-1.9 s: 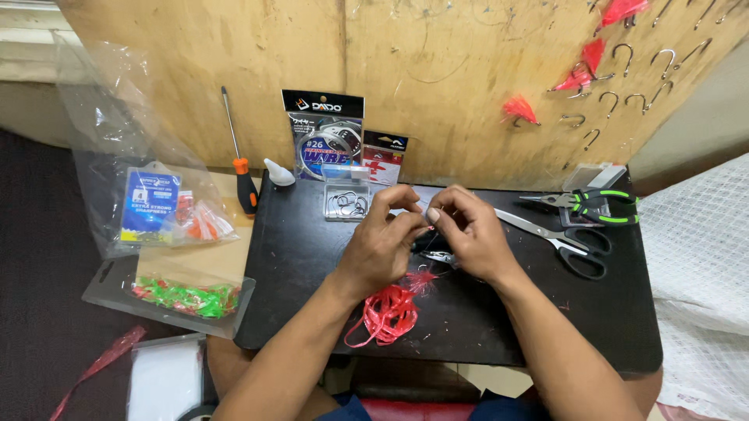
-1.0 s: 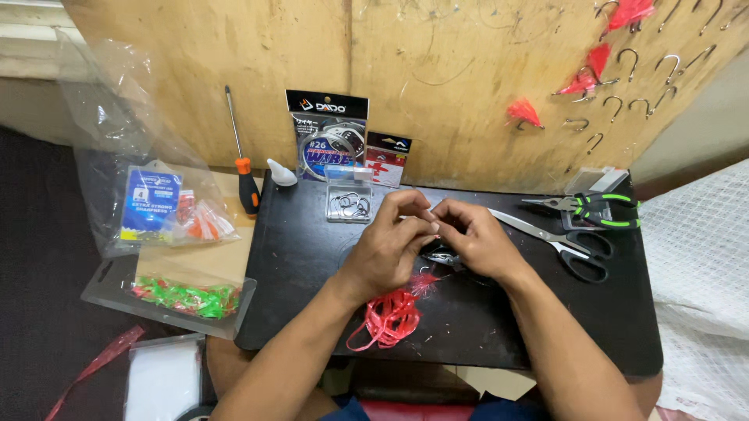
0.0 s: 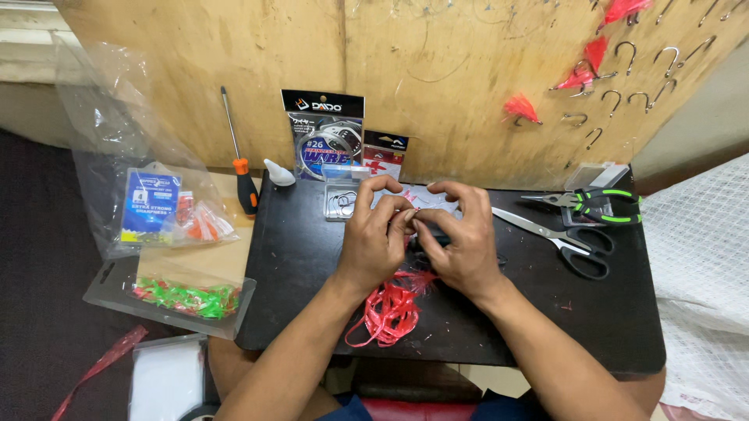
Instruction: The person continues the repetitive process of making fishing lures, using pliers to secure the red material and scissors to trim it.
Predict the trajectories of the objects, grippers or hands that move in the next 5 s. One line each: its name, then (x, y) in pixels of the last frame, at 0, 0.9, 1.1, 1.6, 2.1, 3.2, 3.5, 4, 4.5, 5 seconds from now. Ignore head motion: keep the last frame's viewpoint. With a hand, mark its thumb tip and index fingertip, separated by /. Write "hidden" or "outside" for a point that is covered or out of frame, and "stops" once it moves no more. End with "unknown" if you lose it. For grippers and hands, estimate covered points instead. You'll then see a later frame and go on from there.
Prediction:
left hand: (405, 208)/(409, 212) (419, 219)/(420, 218) (417, 218)/(418, 219) (404, 207)/(405, 212) (410, 212)/(410, 217) (406, 206)/(407, 208) (407, 207)/(407, 210) (417, 217)/(419, 219) stops
right hand: (415, 219)/(416, 216) (425, 219)/(425, 224) (425, 215)/(424, 217) (416, 222)/(419, 220) (421, 221)/(423, 223) (416, 226)/(419, 219) (414, 219)/(419, 212) (432, 214)/(434, 216) (424, 221)/(420, 224) (427, 226)/(424, 213)

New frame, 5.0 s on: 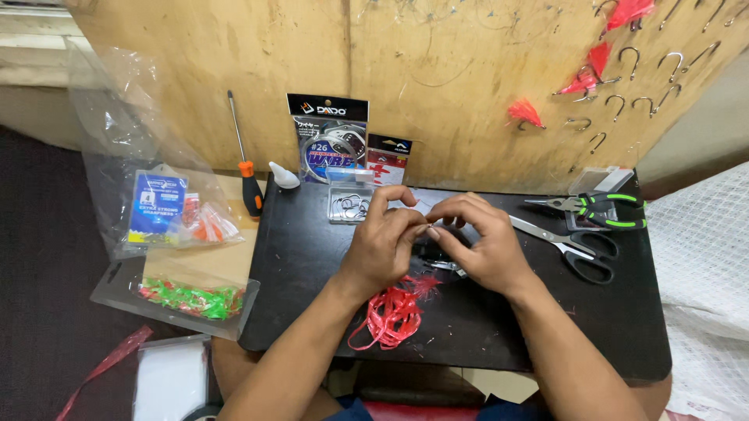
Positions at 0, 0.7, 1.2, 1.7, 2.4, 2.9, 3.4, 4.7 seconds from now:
fish hook with red ribbon strip: (424, 227) (419, 226) (414, 225) (421, 208) stops
left hand: (422, 222)/(421, 225) (425, 226)/(431, 218) (426, 229)/(430, 216) (401, 216)/(401, 207) (436, 230)/(437, 227) (426, 221)/(423, 220) (430, 231)/(429, 231) (432, 224)/(403, 212)
right hand: (430, 229)/(427, 217) (435, 224)/(436, 221) (433, 228)/(434, 222) (441, 214)/(441, 213) (438, 212)/(437, 209) (434, 216)/(432, 214) (440, 213)/(436, 210) (439, 215)/(442, 211)

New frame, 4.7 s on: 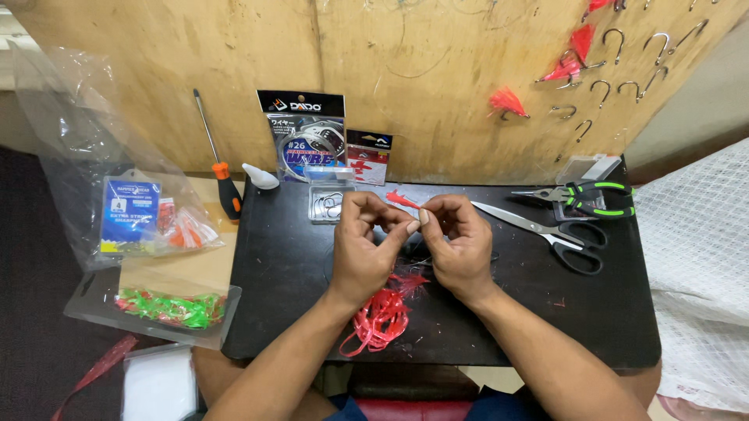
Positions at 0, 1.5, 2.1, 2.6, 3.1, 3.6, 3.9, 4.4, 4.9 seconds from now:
fish hook with red ribbon strip: (404, 202) (397, 205) (398, 214) (390, 218) (390, 217) (399, 220) (394, 221) (393, 225) (385, 219)
left hand: (415, 222)/(384, 211) (411, 219)/(375, 199) (410, 215)/(408, 203) (392, 204)/(391, 202) (409, 223)/(407, 206) (405, 217)/(404, 215) (401, 215)/(402, 218) (394, 210)/(393, 216) (379, 203)/(380, 211)
right hand: (423, 212)/(427, 207) (418, 214)/(421, 211) (412, 215)/(411, 214) (403, 223)/(404, 218) (409, 220)/(408, 215) (410, 230)/(409, 225) (409, 231)/(408, 227) (404, 230)/(403, 228) (417, 226)/(417, 230)

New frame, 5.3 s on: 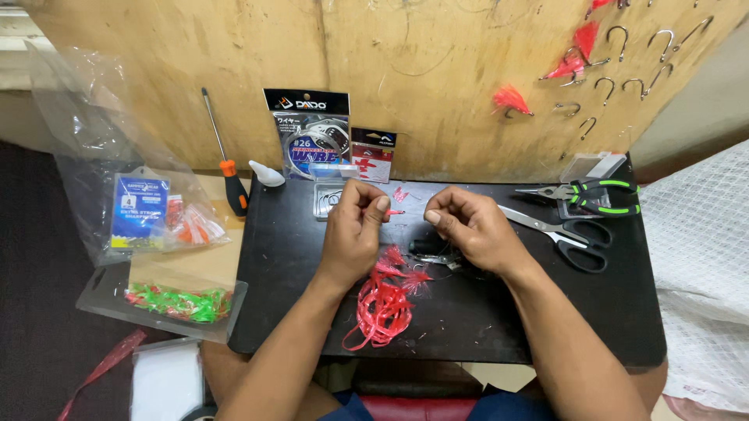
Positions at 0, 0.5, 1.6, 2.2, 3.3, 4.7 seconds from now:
fish hook with red ribbon strip: (393, 213) (389, 213) (426, 198) (392, 198) (405, 184) (411, 189)
small silver-jawed pliers: (446, 261) (446, 261) (446, 261) (446, 261) (443, 205) (448, 204)
left hand: (383, 196)/(382, 203) (375, 192)/(375, 204) (419, 224)/(414, 201) (382, 194)/(384, 190) (394, 206)/(398, 206) (398, 211)/(402, 209)
right hand: (429, 215)/(428, 218) (426, 238)/(434, 247) (419, 212)/(422, 206) (457, 249)/(455, 230) (451, 220)/(447, 195) (472, 215)/(464, 197)

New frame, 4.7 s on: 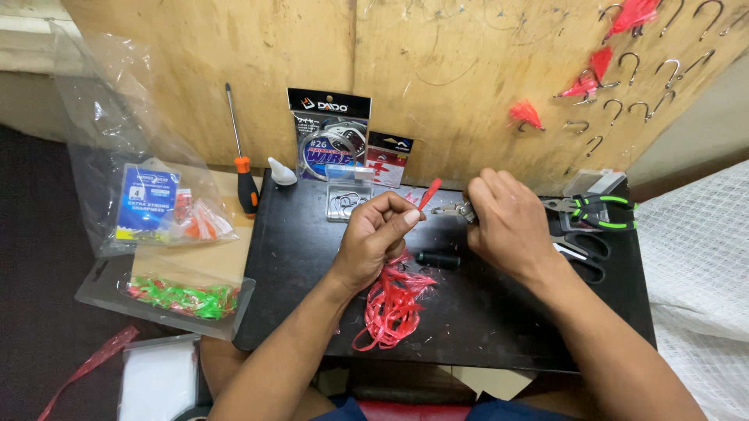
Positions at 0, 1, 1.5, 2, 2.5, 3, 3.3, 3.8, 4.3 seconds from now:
fish hook with red ribbon strip: (429, 194) (437, 223) (453, 222) (450, 218) (450, 221) (456, 225) (463, 225) (468, 230) (453, 213)
small silver-jawed pliers: (461, 210) (471, 220) (485, 217) (482, 217) (483, 224) (488, 228) (494, 228) (497, 229) (485, 231)
left hand: (416, 215)/(418, 213) (412, 212)/(402, 243) (430, 224)/(432, 227) (426, 221)/(427, 226) (428, 219)/(413, 243) (426, 222)/(400, 248) (427, 222)/(402, 247) (444, 239)/(446, 238) (436, 229)/(434, 231)
right hand: (483, 223)/(477, 205) (478, 224)/(489, 218) (492, 220)/(502, 213) (494, 230)/(499, 212) (501, 234)/(498, 221) (502, 235)/(502, 224) (508, 236)/(509, 223) (512, 235)/(512, 223) (491, 252)/(494, 227)

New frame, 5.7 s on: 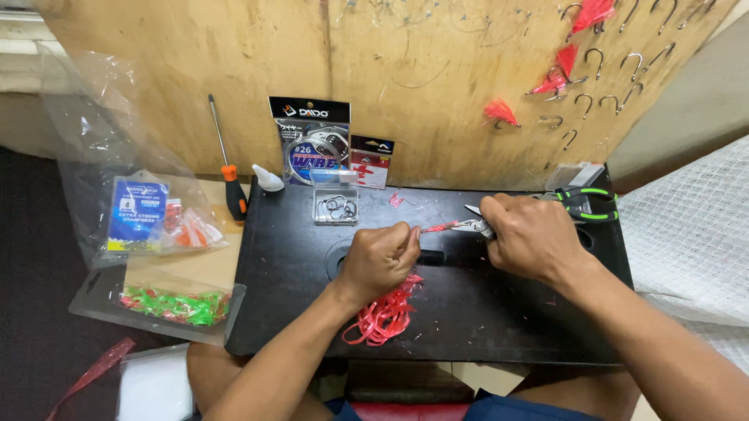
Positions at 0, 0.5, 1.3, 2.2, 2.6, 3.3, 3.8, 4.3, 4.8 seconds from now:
fish hook with red ribbon strip: (439, 228) (449, 216) (445, 231) (447, 236) (433, 221) (437, 227) (441, 222) (458, 214) (476, 206)
small silver-jawed pliers: (479, 226) (482, 218) (471, 232) (475, 235) (476, 223) (465, 233) (476, 223) (489, 216) (505, 211)
left hand: (419, 231)/(394, 258) (428, 240)/(410, 232) (423, 230)/(428, 227) (424, 239)/(416, 230) (408, 223)/(413, 219) (414, 224)/(387, 244) (414, 222)/(382, 247) (412, 227)/(392, 228) (380, 210)/(392, 191)
right hand: (504, 229)/(497, 223) (503, 233)/(500, 219) (471, 244)/(474, 230) (477, 240)/(481, 234) (482, 242)/(482, 217) (469, 241)/(476, 234) (487, 226)/(489, 219) (499, 221)/(505, 215) (510, 219)/(521, 209)

